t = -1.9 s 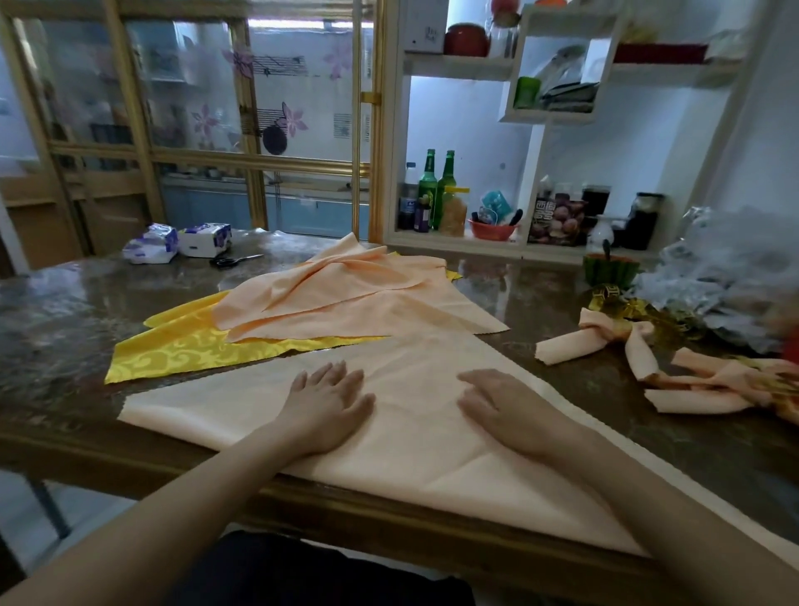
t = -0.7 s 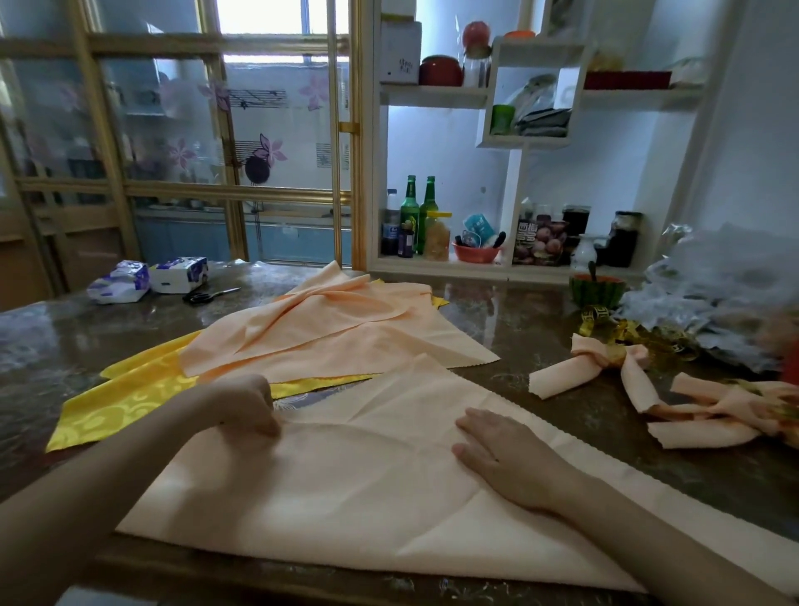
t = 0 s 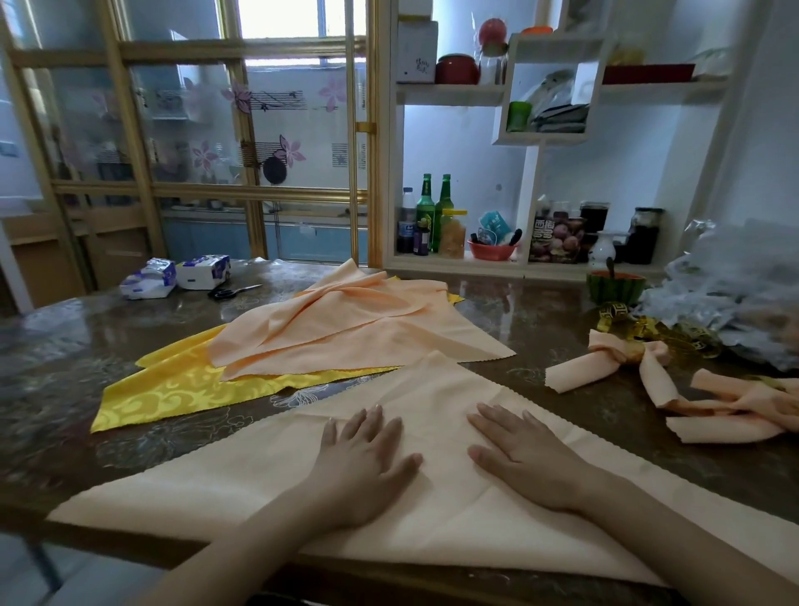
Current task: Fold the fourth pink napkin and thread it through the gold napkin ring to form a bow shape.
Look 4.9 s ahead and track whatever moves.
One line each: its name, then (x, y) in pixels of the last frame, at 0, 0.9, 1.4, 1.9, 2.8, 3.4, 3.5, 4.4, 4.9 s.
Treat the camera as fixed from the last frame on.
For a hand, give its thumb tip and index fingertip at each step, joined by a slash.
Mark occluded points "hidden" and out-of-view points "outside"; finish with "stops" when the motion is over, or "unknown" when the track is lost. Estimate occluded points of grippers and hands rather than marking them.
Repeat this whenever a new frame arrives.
pink cloth napkin: (443, 469) (395, 450) (405, 461) (405, 461) (405, 461) (405, 461) (405, 461) (422, 464) (424, 471)
left hand: (416, 451)/(401, 409) (494, 463)/(493, 425) (515, 492)/(483, 435) (527, 500)/(487, 437) (298, 496)/(283, 445) (193, 434)/(206, 404) (275, 410)/(282, 391) (404, 370)/(401, 355) (413, 368)/(406, 369)
right hand: (475, 447)/(462, 408) (488, 473)/(470, 438) (570, 512)/(545, 461) outside (474, 486)/(470, 445) (456, 460)/(455, 425) (456, 422)/(457, 398) (463, 389)/(471, 386) (465, 378)/(473, 386)

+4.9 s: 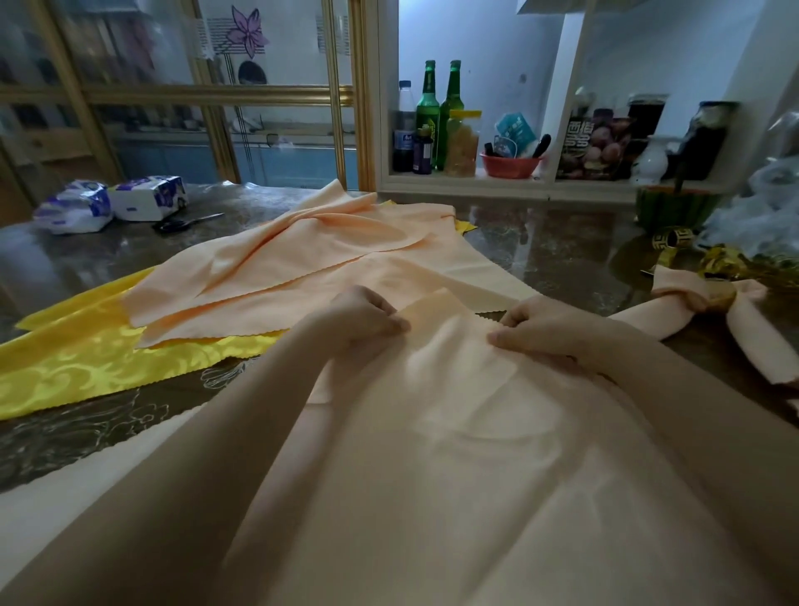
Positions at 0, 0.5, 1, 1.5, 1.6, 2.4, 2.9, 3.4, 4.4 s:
pink cloth napkin: (424, 462) (428, 459) (425, 453) (423, 467) (424, 469) (428, 482) (425, 491) (421, 495) (424, 501)
left hand: (410, 323)/(400, 323) (399, 321)/(405, 329) (381, 323)/(410, 324) (419, 325)/(423, 312) (417, 324)/(423, 319) (434, 343)/(433, 346) (427, 351)/(426, 339) (418, 337)/(430, 331) (416, 344)/(430, 342)
right hand: (484, 337)/(494, 347) (480, 339)/(502, 344) (493, 332)/(471, 334) (456, 334)/(467, 335) (443, 342)/(455, 317) (467, 345)/(453, 349) (451, 356)/(456, 354) (461, 339)/(454, 334) (464, 357)/(469, 351)

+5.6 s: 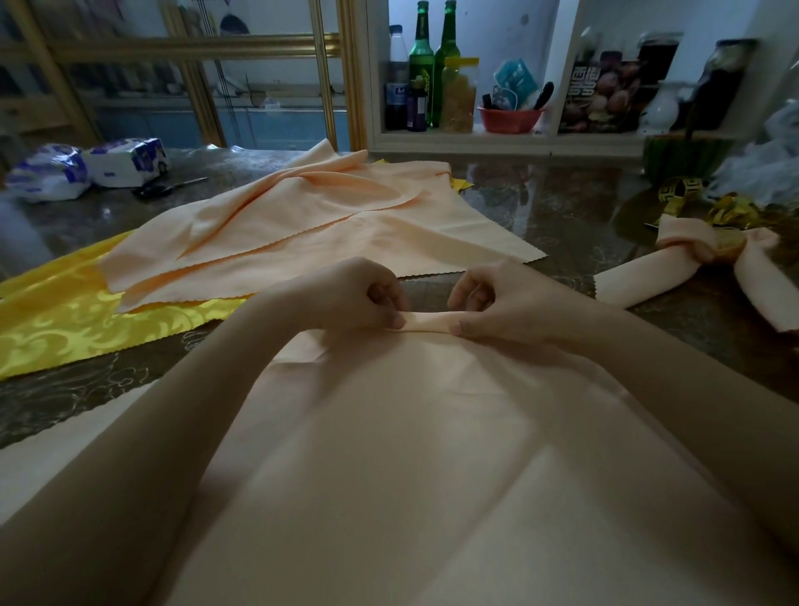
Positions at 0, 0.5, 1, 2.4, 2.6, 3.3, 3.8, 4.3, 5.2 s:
pink cloth napkin: (412, 469) (413, 477) (413, 478) (443, 429) (437, 426) (461, 454) (455, 451) (449, 440) (456, 442)
left hand: (404, 318)/(411, 312) (417, 337)/(398, 335) (406, 350)/(410, 333) (412, 313)/(417, 300) (411, 318)/(419, 318) (438, 326)/(409, 354) (423, 366)/(448, 351) (423, 341)/(451, 320) (425, 342)/(445, 333)
right hand: (445, 326)/(443, 314) (449, 332)/(442, 329) (448, 335)/(438, 340) (466, 320)/(460, 318) (470, 323)/(456, 320) (490, 369)/(480, 370) (481, 365)/(479, 366) (481, 347)/(472, 345) (489, 355)/(468, 350)

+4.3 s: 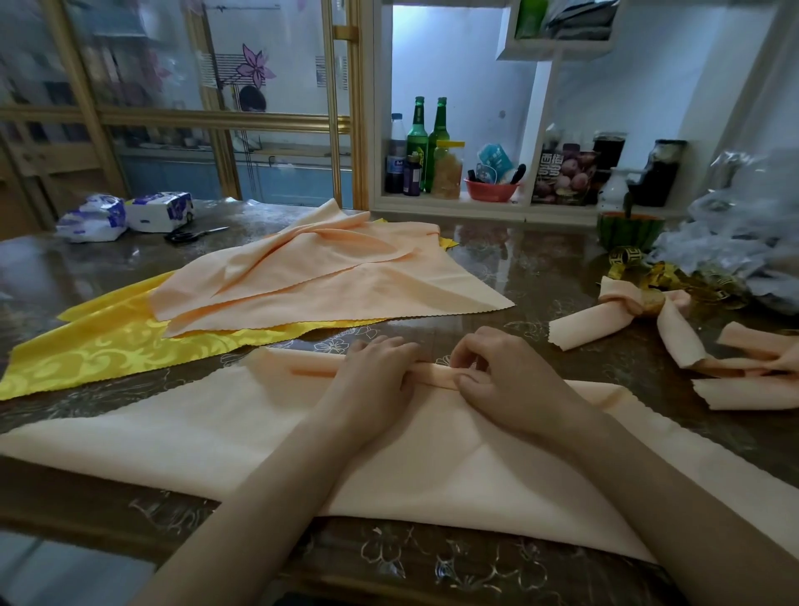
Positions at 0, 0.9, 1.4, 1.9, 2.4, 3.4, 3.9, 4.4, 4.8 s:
pink cloth napkin: (431, 444) (436, 446) (421, 428) (437, 406) (439, 407) (443, 411) (442, 410) (438, 409) (437, 415)
left hand: (412, 365)/(434, 350) (414, 366)/(430, 361) (407, 362)/(422, 358) (420, 351)/(440, 345) (427, 352)/(428, 344) (434, 362)/(429, 361) (431, 365)/(430, 334) (423, 365)/(437, 355) (436, 366)/(429, 371)
right hand: (456, 371)/(450, 369) (462, 377)/(447, 373) (452, 370)/(444, 366) (456, 368)/(450, 371) (459, 365)/(456, 360) (466, 384)/(456, 380) (448, 370)/(436, 344) (453, 370)/(442, 365) (457, 394)/(453, 387)

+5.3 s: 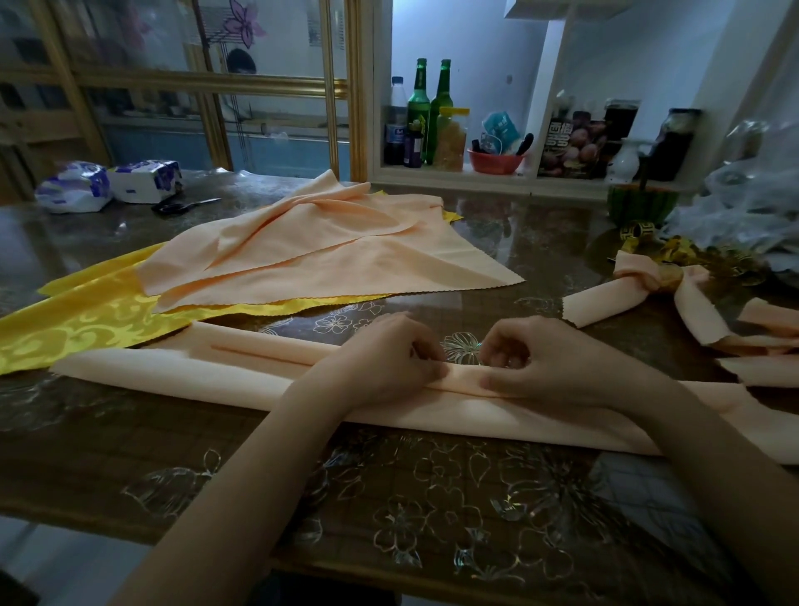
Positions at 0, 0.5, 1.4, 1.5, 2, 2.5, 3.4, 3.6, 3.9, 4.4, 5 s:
pink cloth napkin: (459, 397) (464, 407) (475, 429) (481, 429) (522, 426) (494, 451) (443, 416) (433, 402) (414, 382) (414, 436) (428, 465)
left hand: (449, 362)/(452, 358) (463, 391)/(446, 389) (469, 415)/(478, 404) (479, 416)/(472, 412) (509, 402)/(535, 410) (547, 370)/(528, 436) (376, 383)/(368, 388) (356, 394)/(340, 383) (366, 365)/(355, 366) (407, 373)/(383, 374) (403, 434)/(396, 438)
right hand: (470, 377)/(469, 360) (474, 395)/(473, 396) (495, 423)/(482, 429) (503, 416)/(493, 426) (634, 432)/(645, 427) (509, 468)/(529, 486) (456, 448)/(439, 416) (444, 426)/(429, 401) (430, 416)/(417, 390) (436, 414)/(431, 389) (427, 474)/(432, 411)

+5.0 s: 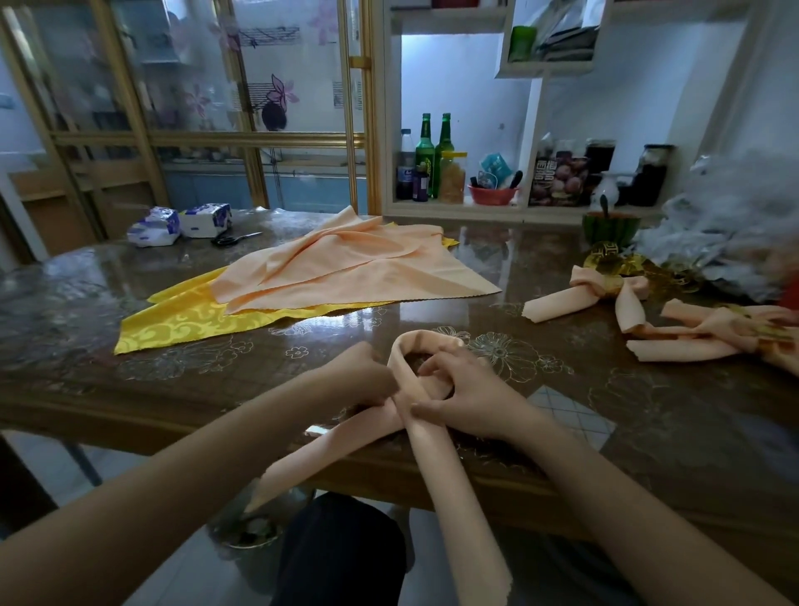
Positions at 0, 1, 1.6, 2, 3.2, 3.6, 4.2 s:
pink cloth napkin: (409, 402) (431, 325) (443, 318) (445, 312) (437, 300) (481, 315) (473, 322)
gold napkin ring: hidden hidden hidden (518, 307) (502, 313) (470, 306) (466, 308)
left hand: (394, 383)/(390, 386) (491, 308)/(480, 300) (536, 309)/(535, 315) (510, 372)/(525, 354) (514, 329)/(513, 302) (479, 319)/(482, 287) (476, 320)/(474, 279)
right hand: (407, 402)/(414, 369) (581, 264)/(572, 256) (638, 257)/(643, 269) (514, 304)/(520, 308) (515, 305)/(520, 322) (535, 321)/(542, 331) (473, 301)/(463, 310)

